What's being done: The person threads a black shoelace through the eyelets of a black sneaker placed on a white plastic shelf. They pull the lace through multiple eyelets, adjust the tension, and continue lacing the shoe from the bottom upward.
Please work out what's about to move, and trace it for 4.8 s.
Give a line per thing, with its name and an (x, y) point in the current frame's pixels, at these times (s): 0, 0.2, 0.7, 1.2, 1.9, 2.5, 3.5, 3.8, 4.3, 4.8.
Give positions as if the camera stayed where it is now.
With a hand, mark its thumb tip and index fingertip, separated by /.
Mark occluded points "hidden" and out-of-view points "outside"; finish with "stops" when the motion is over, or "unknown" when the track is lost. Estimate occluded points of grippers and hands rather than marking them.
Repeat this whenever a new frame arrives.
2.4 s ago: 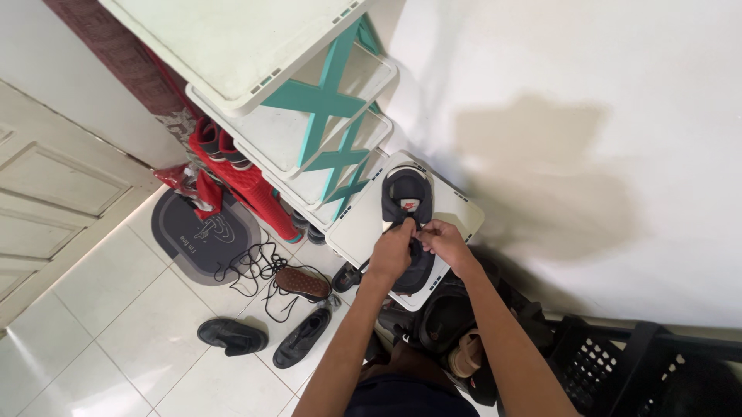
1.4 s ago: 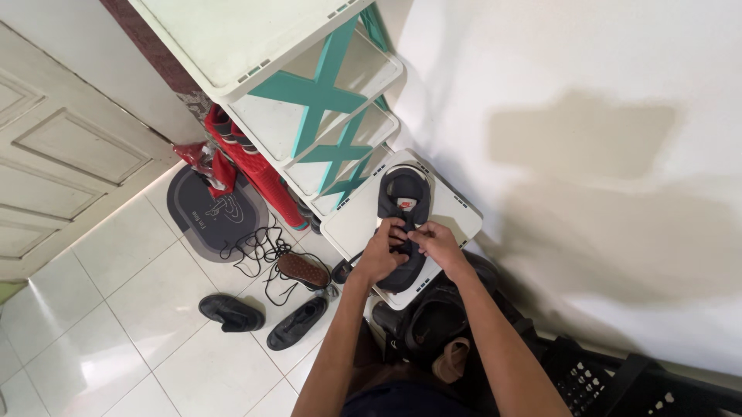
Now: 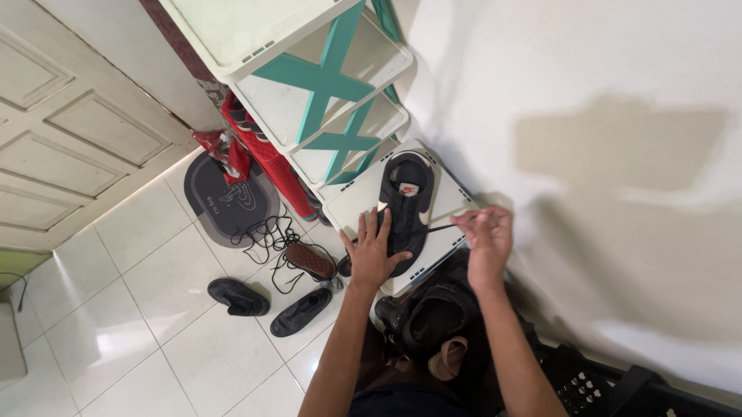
black shoelace: (431, 229) (424, 235) (410, 239) (447, 214) (413, 240) (443, 228) (444, 234) (406, 235) (410, 238) (428, 245)
left hand: (413, 259)/(385, 211) (413, 256)/(385, 218) (401, 258)/(393, 219) (395, 254)/(385, 216) (401, 258)/(384, 217) (400, 259)/(383, 217) (400, 258)/(383, 216) (400, 259)/(383, 216) (401, 258)/(384, 216) (381, 245)/(388, 230)
right hand: (483, 216)/(480, 215) (452, 215)/(449, 217) (409, 242)/(418, 248) (501, 199)/(491, 211) (408, 247)/(415, 249) (461, 233)/(474, 223) (481, 231)/(481, 241) (439, 231)/(455, 209) (408, 245)/(415, 243) (443, 233)/(441, 224)

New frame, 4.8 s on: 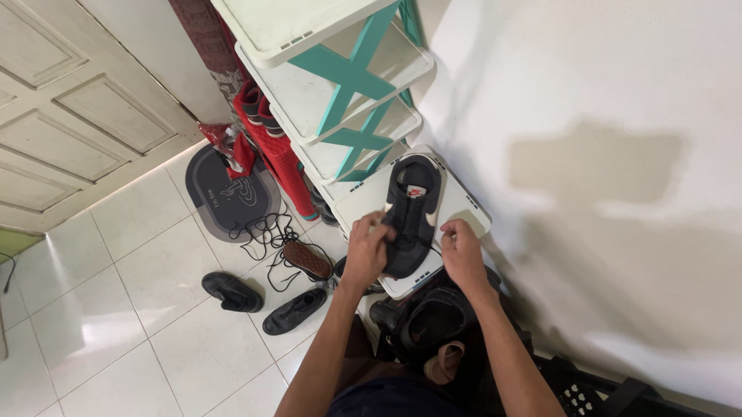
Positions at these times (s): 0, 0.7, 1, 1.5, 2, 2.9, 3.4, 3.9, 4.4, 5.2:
black shoelace: (430, 246) (402, 226) (399, 221) (395, 220) (391, 222) (384, 222) (363, 201) (380, 216) (390, 223) (380, 221)
left hand: (385, 242)/(393, 227) (392, 228)/(385, 215) (400, 232)/(385, 217) (380, 222)/(381, 213) (381, 225)/(382, 219) (378, 219)/(377, 217) (333, 193)/(335, 190) (374, 196)/(373, 192) (391, 224)/(387, 218) (376, 200)/(370, 200)
right hand: (446, 234)/(445, 225) (413, 217)/(408, 202) (401, 220)/(402, 217) (400, 221)/(399, 218) (393, 224)/(394, 222) (386, 227)/(398, 207) (387, 230)/(393, 211) stops

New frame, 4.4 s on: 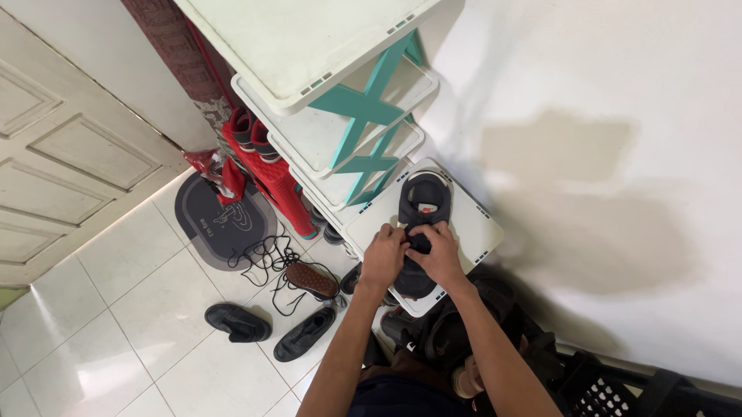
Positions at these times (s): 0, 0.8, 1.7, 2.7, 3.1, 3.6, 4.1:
black shoelace: (405, 243) (397, 244) (385, 236) (383, 229) (359, 233) (386, 242) (403, 239)
left hand: (407, 244)/(402, 239) (391, 223)/(384, 224) (372, 218)/(356, 194) (403, 249)/(396, 243) (334, 217)/(328, 209) (396, 262)/(386, 255) (382, 250)/(391, 241)

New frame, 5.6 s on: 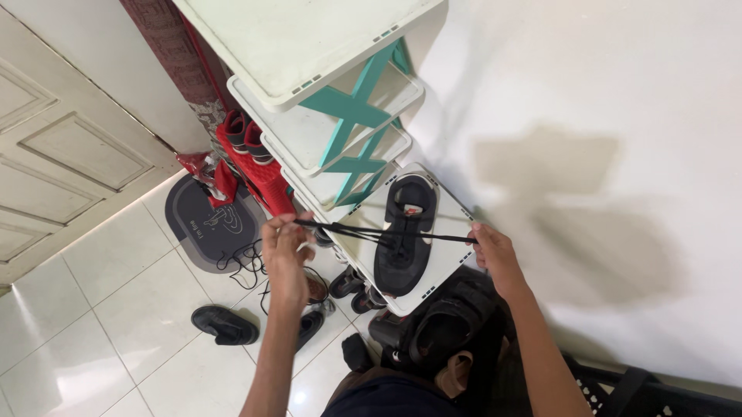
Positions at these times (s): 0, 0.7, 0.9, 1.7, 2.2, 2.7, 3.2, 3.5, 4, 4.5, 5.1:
black shoelace: (388, 233) (398, 248) (379, 248) (390, 240) (401, 244) (410, 243) (413, 247) stops
left hand: (292, 229)/(295, 219) (394, 241)/(396, 248) (362, 245)/(355, 255) (388, 249)/(397, 254) (398, 240)/(400, 237) (402, 239)/(401, 240) (410, 248)/(409, 243) (410, 245)/(409, 242) (411, 246)/(411, 243) (412, 259)/(416, 249) (413, 262)/(409, 245)
right hand: (477, 224)/(469, 243) (416, 248)/(407, 261) (419, 251)/(412, 257) (445, 218)/(439, 222) (416, 245)/(410, 212) (423, 250)/(432, 237) (422, 251)/(435, 239) (423, 251)/(436, 240) (422, 251)/(435, 240) (421, 249)/(431, 240) (431, 250)/(425, 232)

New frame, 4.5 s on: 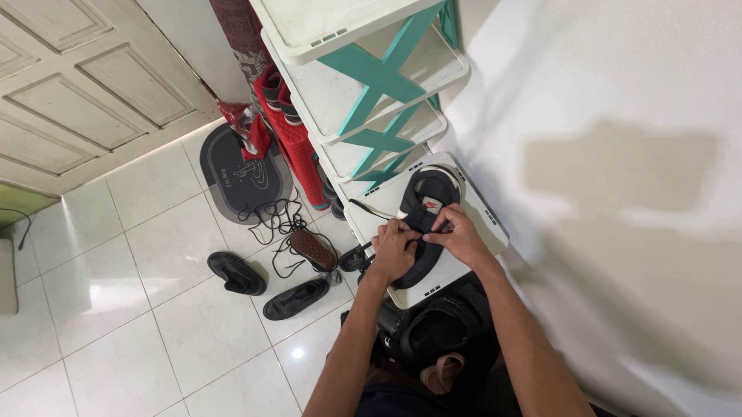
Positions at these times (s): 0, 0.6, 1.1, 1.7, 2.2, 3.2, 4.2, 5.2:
black sneaker with white tongue label: (423, 226) (421, 222) (414, 222) (420, 221) (419, 219) (421, 222) (419, 221) (410, 213)
black shoelace: (420, 236) (421, 234) (406, 236) (459, 224) (421, 238) (483, 217) (445, 228) (445, 240)
left hand: (415, 247)/(421, 237) (415, 250)/(414, 232) (387, 232)/(390, 233) (409, 268)/(386, 216) (419, 267)/(390, 214) (420, 265)/(396, 217) (404, 276)/(403, 260) (376, 268)/(389, 254)
right hand: (425, 239)/(437, 231) (434, 241)/(432, 222) (416, 241)/(416, 233) (523, 213)/(528, 213) (418, 243)/(428, 225) (538, 216)/(532, 222) (458, 232)/(457, 231) (473, 266)/(475, 268)

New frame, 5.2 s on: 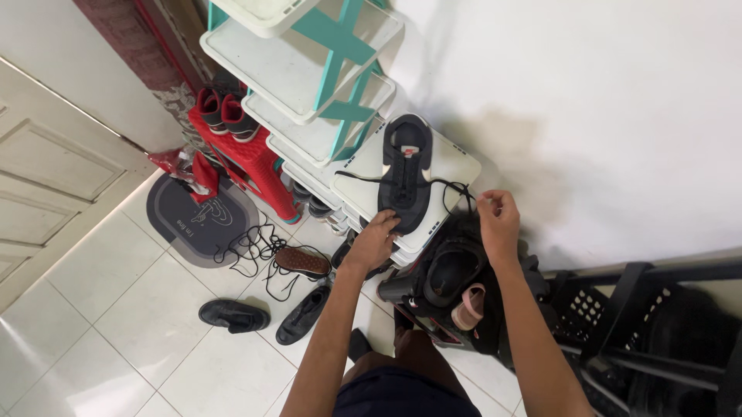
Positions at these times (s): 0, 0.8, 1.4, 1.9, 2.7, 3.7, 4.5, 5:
black shoelace: (446, 184) (426, 187) (436, 190) (444, 184) (410, 172) (411, 185) (405, 187) (405, 188)
left hand: (391, 236)/(398, 220) (403, 246)/(404, 220) (409, 244)/(406, 215) (417, 230)/(414, 212) (435, 190)/(434, 181) (412, 193)/(392, 186) (403, 191)/(393, 187) (403, 191)/(393, 186)
right hand: (479, 197)/(481, 199) (432, 205)/(434, 186) (446, 190)/(445, 190) (479, 159)/(471, 141) (434, 157)/(426, 148) (416, 180)/(417, 180) (411, 185)/(411, 183) (410, 184)/(409, 183)

